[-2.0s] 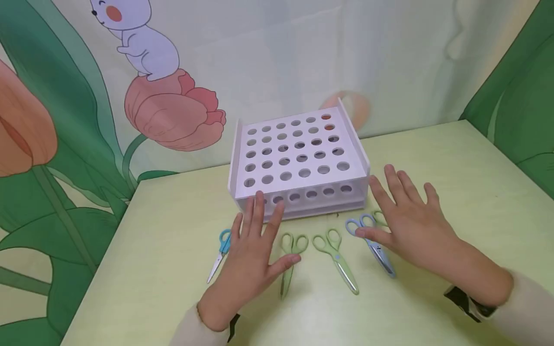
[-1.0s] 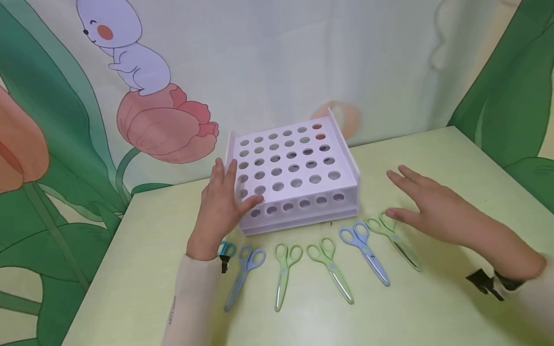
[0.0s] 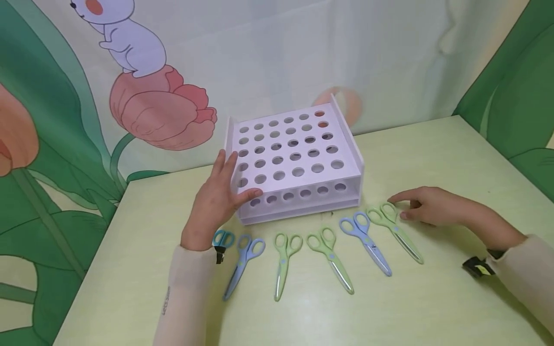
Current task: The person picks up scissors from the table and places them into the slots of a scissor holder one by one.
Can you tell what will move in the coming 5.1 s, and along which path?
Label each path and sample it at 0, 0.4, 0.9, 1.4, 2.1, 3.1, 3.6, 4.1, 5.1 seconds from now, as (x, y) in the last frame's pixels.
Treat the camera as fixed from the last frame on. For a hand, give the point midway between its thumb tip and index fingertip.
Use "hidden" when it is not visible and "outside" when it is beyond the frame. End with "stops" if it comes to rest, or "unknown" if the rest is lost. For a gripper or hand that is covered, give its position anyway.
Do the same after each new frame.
light green scissors: (395, 229) (397, 231) (407, 230) (405, 218) (412, 176) (387, 119) (370, 113) (347, 135) (338, 154)
right hand: (384, 205) (384, 208) (398, 202) (394, 187) (411, 156) (390, 108) (377, 110) (355, 127) (340, 147)

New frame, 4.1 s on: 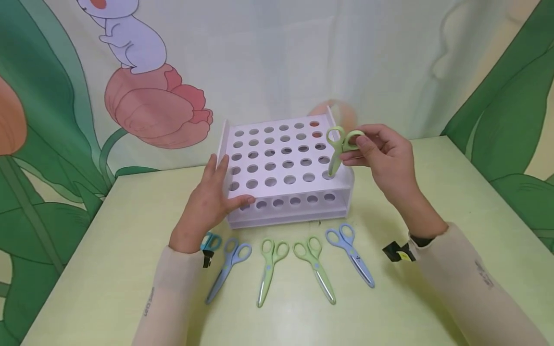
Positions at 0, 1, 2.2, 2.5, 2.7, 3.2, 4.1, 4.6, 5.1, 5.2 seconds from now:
light green scissors: (338, 149) (329, 165) (328, 170) stops
light blue scissors: (350, 251) (350, 251) (350, 251) (350, 251) (350, 251) (350, 251) (355, 252) (361, 232) (356, 215) (357, 207)
right hand: (347, 141) (331, 159) (333, 195) (341, 209) (341, 217) (343, 230) (359, 234) (360, 212) (352, 189) (354, 180)

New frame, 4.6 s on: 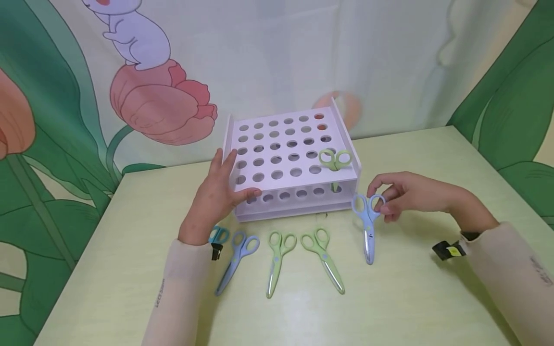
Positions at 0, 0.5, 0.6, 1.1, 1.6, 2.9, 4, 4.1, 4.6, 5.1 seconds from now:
light blue scissors: (369, 223) (364, 205) (365, 197) (337, 147) (311, 138) (296, 157) (294, 169) stops
right hand: (367, 204) (359, 180) (361, 171) (346, 132) (324, 132) (306, 148) (298, 164) (298, 165) (303, 166) (314, 180)

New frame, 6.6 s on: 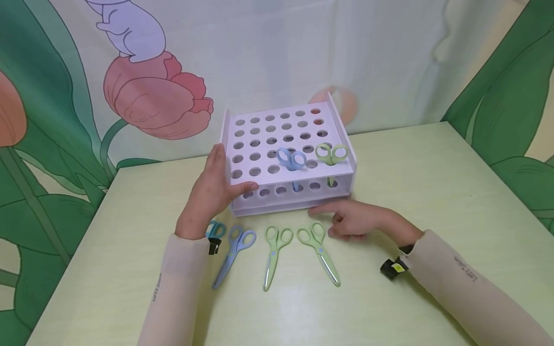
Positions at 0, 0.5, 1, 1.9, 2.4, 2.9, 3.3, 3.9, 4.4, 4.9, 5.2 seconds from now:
light green scissors: (319, 250) (319, 250) (322, 253) (314, 247) (307, 250) (317, 256) (313, 260) (316, 235) (313, 210) (316, 212) (317, 202)
right hand: (316, 220) (316, 226) (327, 228) (332, 227) (326, 241) (325, 235) (322, 244) (328, 227) (315, 202) (312, 195) (315, 189)

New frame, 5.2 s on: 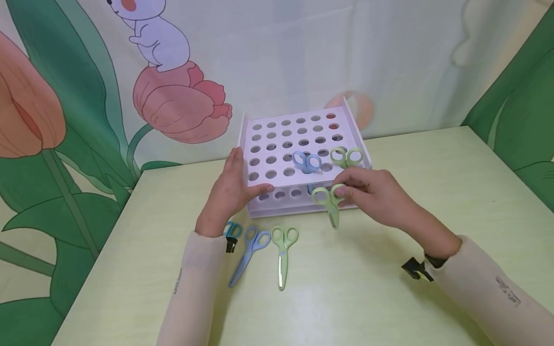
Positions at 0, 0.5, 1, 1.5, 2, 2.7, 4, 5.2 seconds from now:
light green scissors: (332, 204) (323, 187) (313, 172) (287, 158) (275, 157) (272, 161) (271, 172) (269, 169)
right hand: (330, 192) (329, 176) (321, 165) (297, 149) (285, 149) (280, 156) (287, 171) (279, 183)

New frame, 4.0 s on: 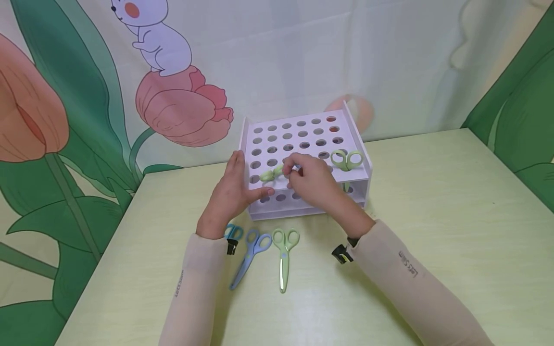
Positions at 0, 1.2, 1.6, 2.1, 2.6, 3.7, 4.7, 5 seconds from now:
light green scissors: (285, 255) (285, 255) (285, 255) (284, 256) (281, 255) (301, 214) (345, 140) (355, 131)
right hand: (288, 173) (281, 185) (291, 212) (291, 236) (294, 237) (297, 192) (361, 131) (371, 123)

